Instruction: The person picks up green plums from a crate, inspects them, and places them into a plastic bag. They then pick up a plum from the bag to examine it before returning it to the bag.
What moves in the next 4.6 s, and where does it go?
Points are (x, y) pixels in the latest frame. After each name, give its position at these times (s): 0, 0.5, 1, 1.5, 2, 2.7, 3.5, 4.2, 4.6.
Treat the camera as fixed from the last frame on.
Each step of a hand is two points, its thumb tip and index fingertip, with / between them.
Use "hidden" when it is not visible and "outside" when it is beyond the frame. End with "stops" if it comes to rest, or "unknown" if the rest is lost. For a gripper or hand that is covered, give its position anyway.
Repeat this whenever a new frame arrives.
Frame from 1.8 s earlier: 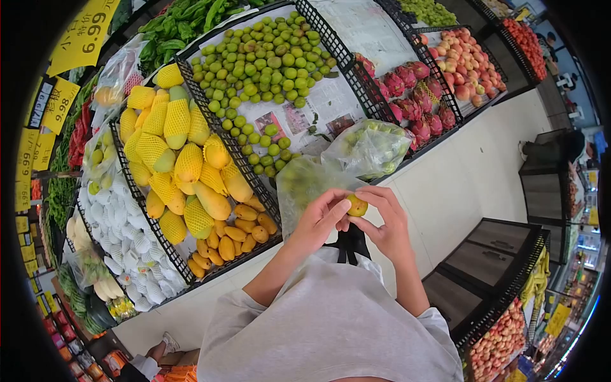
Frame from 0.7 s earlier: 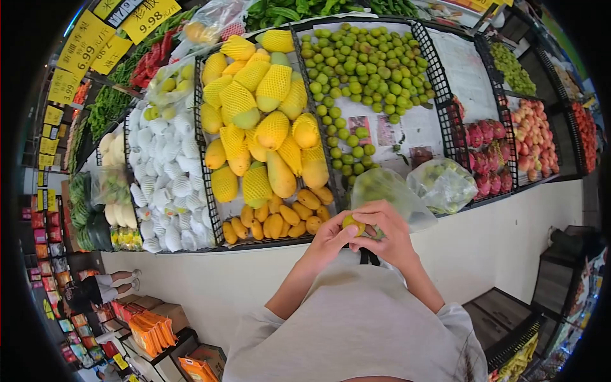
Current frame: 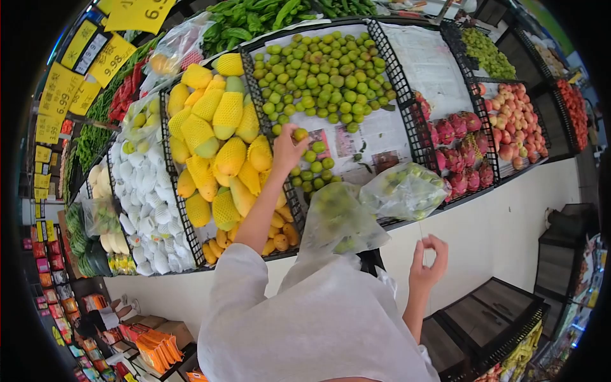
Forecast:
yellowish plum: (300, 135) (298, 122) stops
open clear plastic bag of plums: (339, 218) (339, 218) (339, 218) (335, 219) (326, 222) (334, 215) (336, 220) (340, 212) (339, 212)
left hand: (309, 140)/(298, 130) (310, 129)/(303, 121) (351, 263)/(345, 265) (341, 214)/(342, 202) (334, 228)/(333, 223) (336, 234)/(333, 230) (332, 235)/(329, 219) (333, 229)/(330, 213) (332, 236)/(331, 221)
right hand: (422, 242)/(429, 237) (385, 257)/(391, 257) (382, 238)/(387, 239) (377, 237)/(381, 235) (382, 246)/(387, 247) (371, 249)/(370, 245) (335, 263)/(341, 254) (335, 243)/(341, 235) (339, 244)/(345, 242)

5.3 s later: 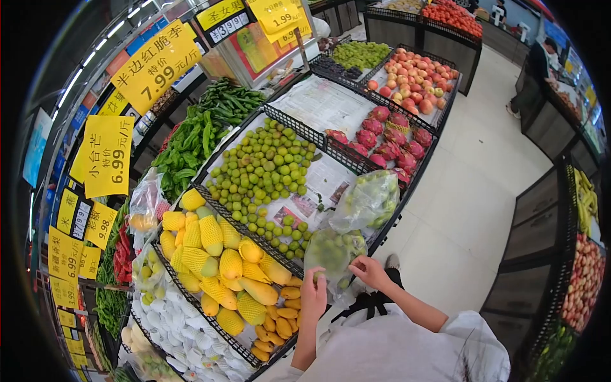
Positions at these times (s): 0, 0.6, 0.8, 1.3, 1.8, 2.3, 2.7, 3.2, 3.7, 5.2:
green plum with red blush: (318, 278) (336, 286) (400, 281) (487, 295) (512, 308) (515, 302) (451, 287) (325, 274) (298, 244) hidden
left hand: (323, 276)/(323, 271) (340, 284)/(334, 271) (397, 284)/(398, 267) (484, 295)/(485, 280) (510, 299)/(512, 309) (505, 293)/(515, 306) (432, 281)/(441, 286) (306, 278)/(328, 276) (304, 258)/(291, 238) (323, 298)/(316, 291)
right hand: (351, 268)/(354, 267) (371, 286)/(373, 272) (404, 297)/(410, 273) (479, 306)/(491, 289) (506, 315)/(519, 300) (507, 313)/(523, 294) (448, 305)/(459, 282) (328, 289)/(318, 269) (306, 253)/(300, 234) (318, 278)/(335, 276)

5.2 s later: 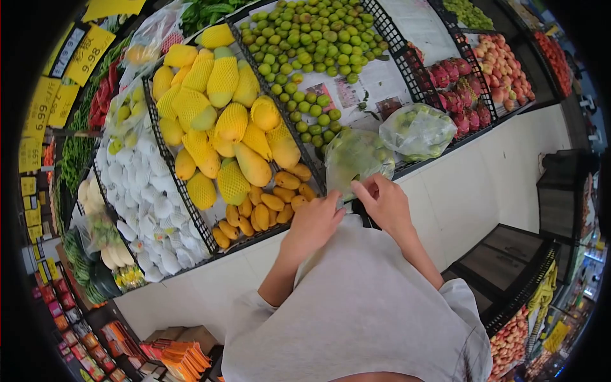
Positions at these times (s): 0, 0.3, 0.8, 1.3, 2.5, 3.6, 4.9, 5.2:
open clear plastic bag of plums: (357, 162) (354, 161) (364, 172) (363, 174) (363, 152) (360, 151) (372, 149) (364, 145)
green plum: hidden hidden hidden hidden hidden hidden (388, 162) (392, 177)
left hand: (344, 213)/(337, 199) (354, 206)/(356, 188) (367, 181)/(343, 147) (345, 169)/(340, 164) (321, 130)/(298, 142) (391, 181)/(398, 176) (389, 178)/(398, 155) (391, 188)/(395, 161)
right hand: (354, 188)/(370, 193) (374, 178)/(377, 181) (399, 172)/(405, 176) (398, 173)/(406, 176) (417, 133)/(432, 149) (423, 167)/(433, 185) (418, 186)/(420, 183) (401, 181)/(404, 176)

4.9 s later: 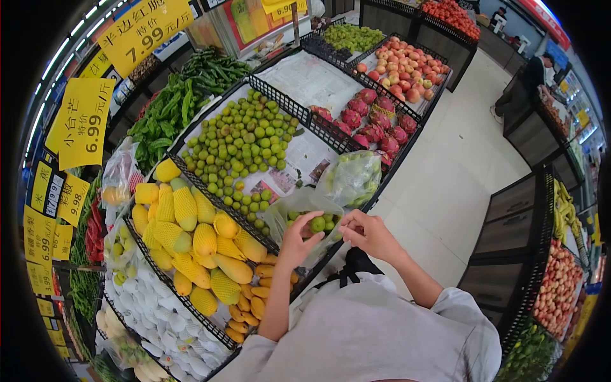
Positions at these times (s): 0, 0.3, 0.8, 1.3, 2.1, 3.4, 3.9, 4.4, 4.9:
green plum: (317, 224) (317, 235) (326, 200) (373, 150) (366, 148) (250, 187) hidden hidden hidden
left hand: (325, 235)/(322, 214) (325, 243)/(316, 222) (336, 203)/(319, 184) (378, 160)/(361, 144) (365, 157)/(354, 147) (256, 187)/(246, 186) (242, 183)/(236, 188) (324, 225)/(318, 219) (331, 217)/(320, 210)
right hand: (342, 231)/(346, 227) (321, 236)/(325, 230) (329, 196)/(327, 206) (383, 153)/(372, 141) (373, 158)/(360, 139) (368, 194)/(366, 187) (350, 190)/(351, 191) (332, 178)/(350, 185) (363, 162)/(379, 166)

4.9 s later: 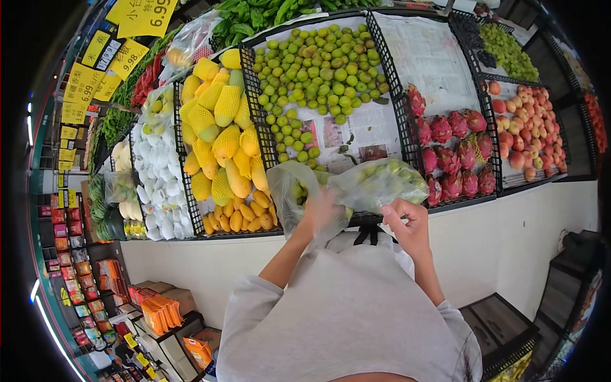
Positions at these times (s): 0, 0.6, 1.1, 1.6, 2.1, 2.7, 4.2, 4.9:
green plum: hidden (335, 174) (346, 182) (259, 195) (215, 214) (225, 228) hidden hidden
left hand: (338, 208)/(335, 194) (341, 185)/(324, 164) (341, 197)/(334, 171) (252, 206)/(254, 192) (218, 227)/(208, 210) (211, 222)/(238, 218) (319, 203)/(319, 198) (312, 203)/(304, 189)
right hand: (383, 210)/(396, 223) (386, 194)/(393, 188) (342, 198)/(340, 167) (267, 206)/(249, 189) (221, 224)/(214, 204) (229, 239)/(218, 216) (413, 199)/(417, 191) (370, 210)/(373, 201)

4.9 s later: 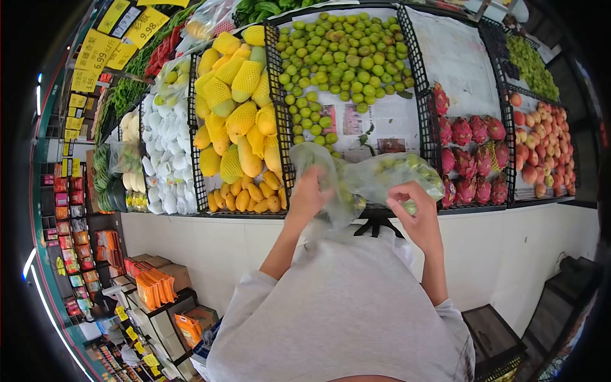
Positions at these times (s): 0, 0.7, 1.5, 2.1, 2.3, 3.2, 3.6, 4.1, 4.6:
green plum: hidden (240, 199) (242, 201) (279, 192) (307, 191) (319, 97) hidden hidden hidden
left hand: (326, 190)/(320, 173) (242, 214)/(229, 193) (235, 192)/(253, 204) (276, 207)/(273, 177) (309, 207)/(308, 179) (323, 100)/(311, 90) (331, 97)/(329, 95) (319, 192)/(320, 182) (334, 196)/(335, 186)
right hand: (390, 202)/(395, 193) (244, 212)/(244, 189) (243, 212)/(238, 189) (286, 199)/(282, 184) (310, 197)/(310, 186) (477, 212)/(474, 211) (460, 194)/(458, 194) (389, 187)/(390, 186) (331, 209)/(332, 203)

